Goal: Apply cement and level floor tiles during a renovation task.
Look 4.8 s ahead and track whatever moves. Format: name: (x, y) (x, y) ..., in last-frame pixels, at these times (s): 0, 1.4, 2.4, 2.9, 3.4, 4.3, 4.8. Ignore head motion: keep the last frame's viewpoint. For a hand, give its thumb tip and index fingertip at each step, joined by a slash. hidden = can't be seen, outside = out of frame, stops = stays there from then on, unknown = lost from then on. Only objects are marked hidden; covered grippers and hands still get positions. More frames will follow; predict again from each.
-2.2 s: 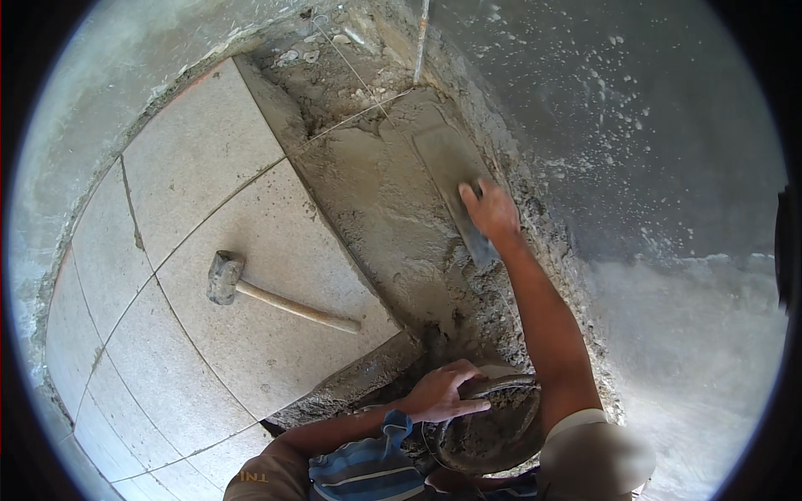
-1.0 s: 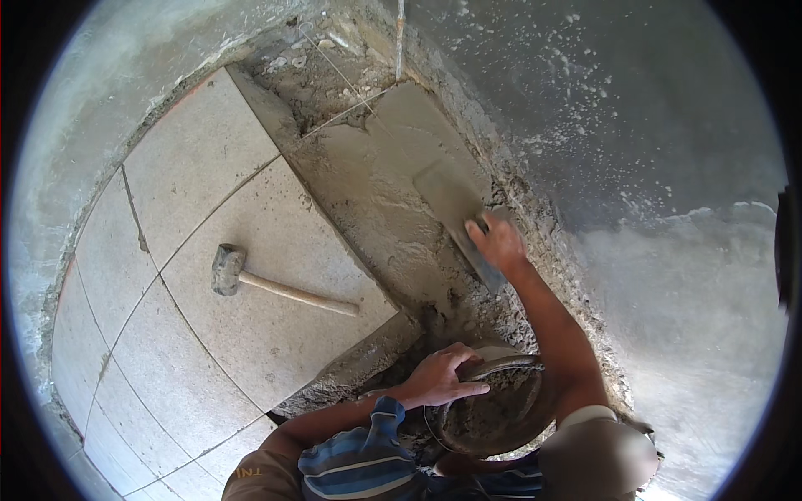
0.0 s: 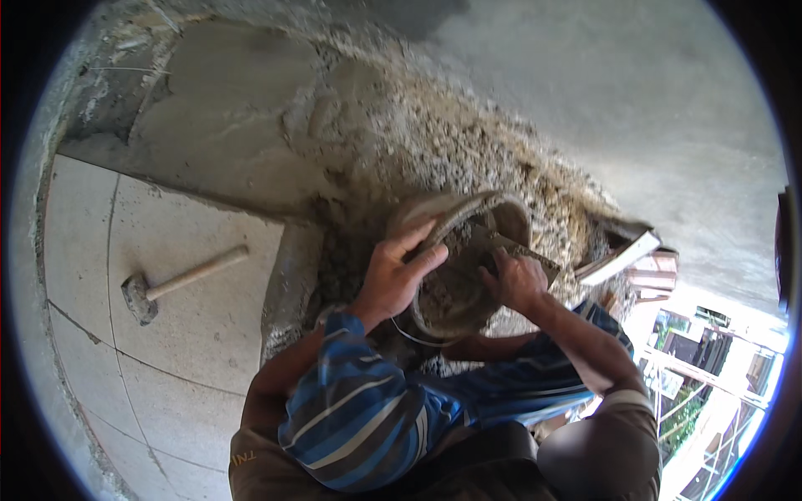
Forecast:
rectangular steel trowel: (501, 257) (267, 106) (235, 104) (192, 120) (235, 70) (241, 120) (193, 137)
cement-coated bucket: (460, 263) (443, 259) (435, 255) (434, 255) (442, 254) (438, 257) (435, 257)
left hand: (442, 251)/(440, 222) (416, 222)/(422, 204) (415, 227)/(423, 206) (411, 230)/(419, 207) (417, 224)/(425, 203) (411, 227)/(419, 203) (411, 228)/(418, 203)
right hand: (484, 271)/(499, 260) (262, 114)/(282, 91) (232, 96)/(244, 83) (197, 122)/(207, 109) (228, 71)/(242, 62) (249, 117)/(255, 101) (194, 137)/(203, 120)

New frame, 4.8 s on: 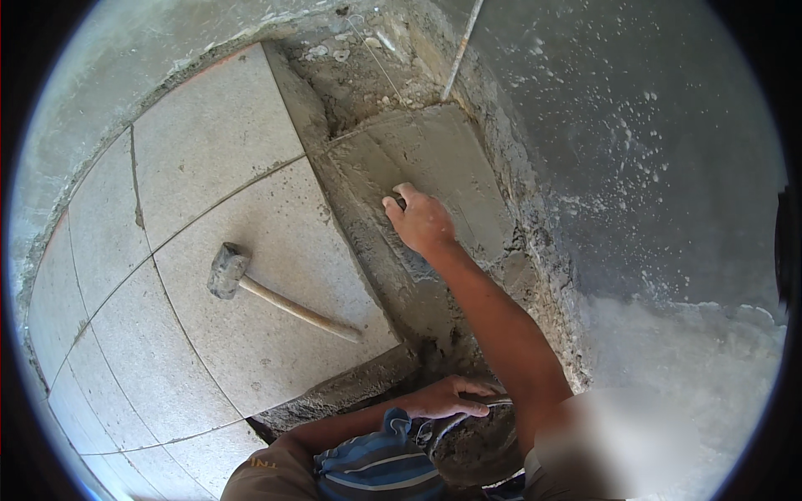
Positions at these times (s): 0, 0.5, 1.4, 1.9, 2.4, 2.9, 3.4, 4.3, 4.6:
rectangular steel trowel: (388, 200) (507, 288) (498, 478) (486, 480) (542, 427) (503, 265) (391, 214) (396, 227) (389, 187)
cement-coated bucket: (484, 438) (489, 444) (502, 457) (501, 453) (484, 444) (481, 446) (472, 453) stops
left hand: (486, 413)/(497, 396) (490, 416)/(499, 402) (508, 443)/(518, 430) (509, 432)/(514, 420) (498, 415)/(503, 405) (500, 415)/(506, 399) (499, 408)/(508, 392) (491, 419)/(505, 396) (494, 416)/(502, 404)
right hand: (393, 204)/(405, 195) (513, 298)/(525, 283) (484, 482)/(494, 482) (488, 484)/(491, 481) (552, 449)/(549, 454) (505, 276)/(521, 277) (394, 205)/(412, 202) (397, 241)/(416, 230) (395, 187)/(411, 183)

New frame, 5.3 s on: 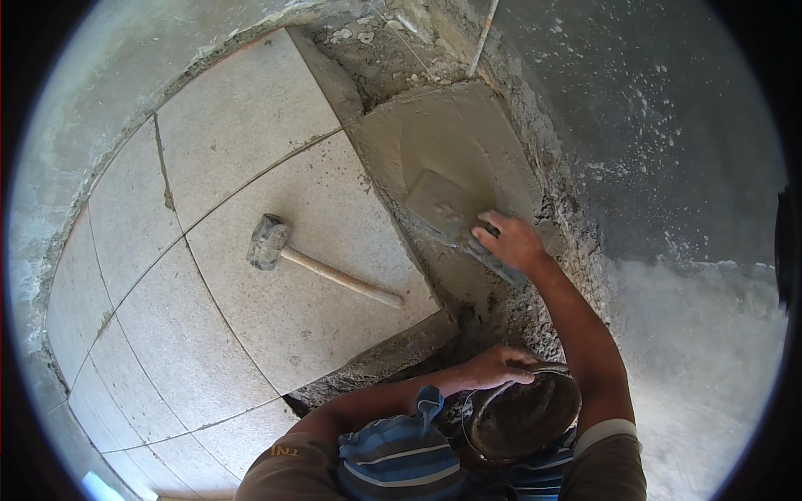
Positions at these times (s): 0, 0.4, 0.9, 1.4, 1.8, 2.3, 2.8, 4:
rectangular steel trowel: (466, 227) (452, 181) (396, 163) (456, 263) (429, 176) (471, 196) (471, 194) (523, 232)
cement-coated bucket: (523, 408) (508, 418) (503, 420) (512, 419) (509, 423) (510, 414) hidden (522, 409)
right hand: (476, 233)/(485, 218) (464, 163)/(464, 181) (386, 176)/(410, 175) (449, 294)/(469, 282) (421, 190)/(441, 189) (460, 203)/(473, 207) (459, 188)/(469, 202) (529, 236)/(524, 243)

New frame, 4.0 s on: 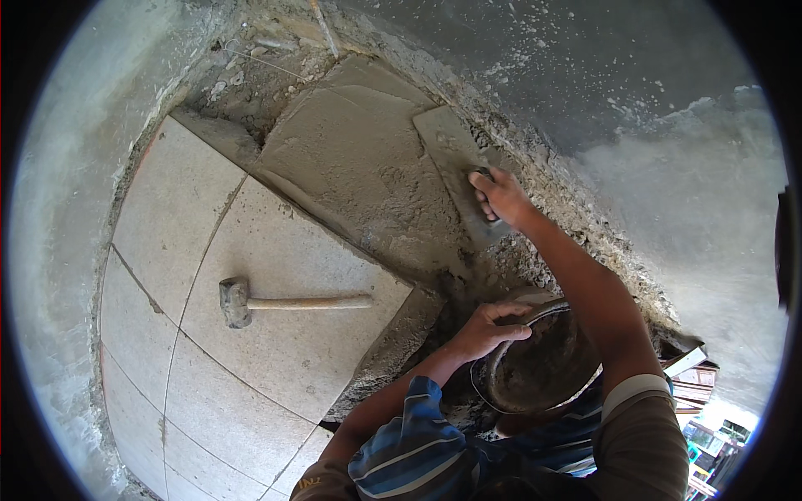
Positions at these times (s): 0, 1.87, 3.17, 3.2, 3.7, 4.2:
rectangular steel trowel: (465, 174) (425, 214) (491, 273) (499, 273) (358, 206) (420, 164)
cement-coated bucket: (541, 354) (545, 347) (543, 361) (545, 361) (531, 372) (536, 358)
left hand: (526, 331)/(533, 312) (531, 329)/(533, 306) (553, 354)/(554, 318) (552, 355)/(553, 319) (542, 356)/(546, 329) (531, 354)/(542, 322)
right hand: (470, 175)/(473, 183) (448, 222)/(447, 198) (496, 309)/(487, 273) (501, 305)/(492, 268) (367, 212)/(374, 186) (417, 164)/(428, 151)

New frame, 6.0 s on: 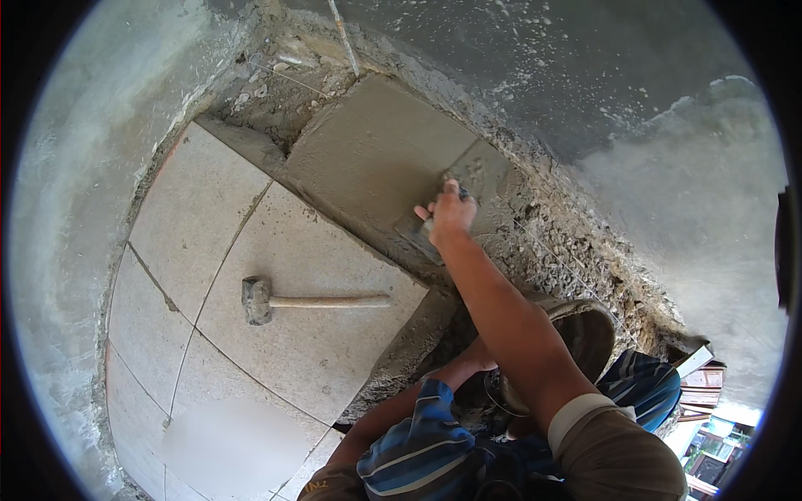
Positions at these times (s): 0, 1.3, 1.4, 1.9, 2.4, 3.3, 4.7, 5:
rectangular steel trowel: (456, 198) (522, 185) (543, 209) (458, 154) (421, 129) (412, 145) (619, 303) (632, 346)
left hand: (520, 349)/(527, 326) (534, 343)/(541, 316) (532, 340)/(537, 314) (532, 342)/(537, 314) (533, 344)/(536, 315) (534, 341)/(538, 311) (537, 344)/(543, 321) (560, 351)/(566, 326)
right hand: (442, 180)/(442, 187) (528, 172)/(538, 173) (550, 199)/(558, 200) (464, 150)/(474, 141) (424, 121)/(435, 109) (418, 140)/(430, 128) (642, 332)/(650, 323) (630, 364)/(635, 359)

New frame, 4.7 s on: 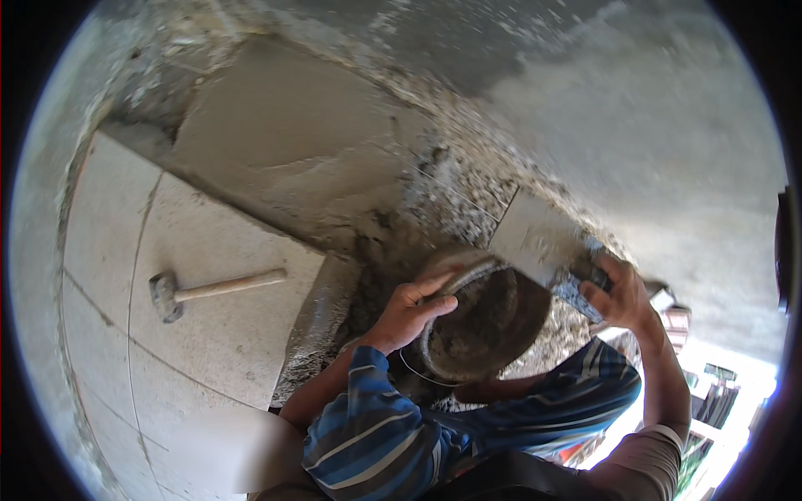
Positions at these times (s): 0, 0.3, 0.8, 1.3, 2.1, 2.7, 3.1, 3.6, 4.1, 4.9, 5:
rectangular steel trowel: (554, 254) (580, 299) (498, 336) (558, 270) (402, 119) (297, 76) (412, 131) (386, 116) (342, 175) (361, 214) (335, 171)
cement-coated bucket: (481, 314) (495, 318) (498, 322) (485, 313) (481, 311) (471, 314) (477, 310) (476, 313) (479, 314) (471, 320) (472, 320)
left hand: (455, 306)/(463, 278) (485, 312)/(491, 282) (478, 308)/(484, 281) (453, 293)/(455, 269) (458, 294)/(463, 271) (456, 298)/(463, 270) (453, 299)/(460, 274) (455, 294)/(461, 270) stops
right hand: (586, 288)/(596, 277) (578, 319)/(584, 314) (494, 350)/(505, 341) (587, 315)/(580, 306) (410, 116)/(419, 108) (292, 66)/(314, 52) (420, 131)/(431, 118) (388, 112)/(405, 101) (356, 174)/(362, 154) (378, 208)/(377, 184) (356, 183)/(357, 160)

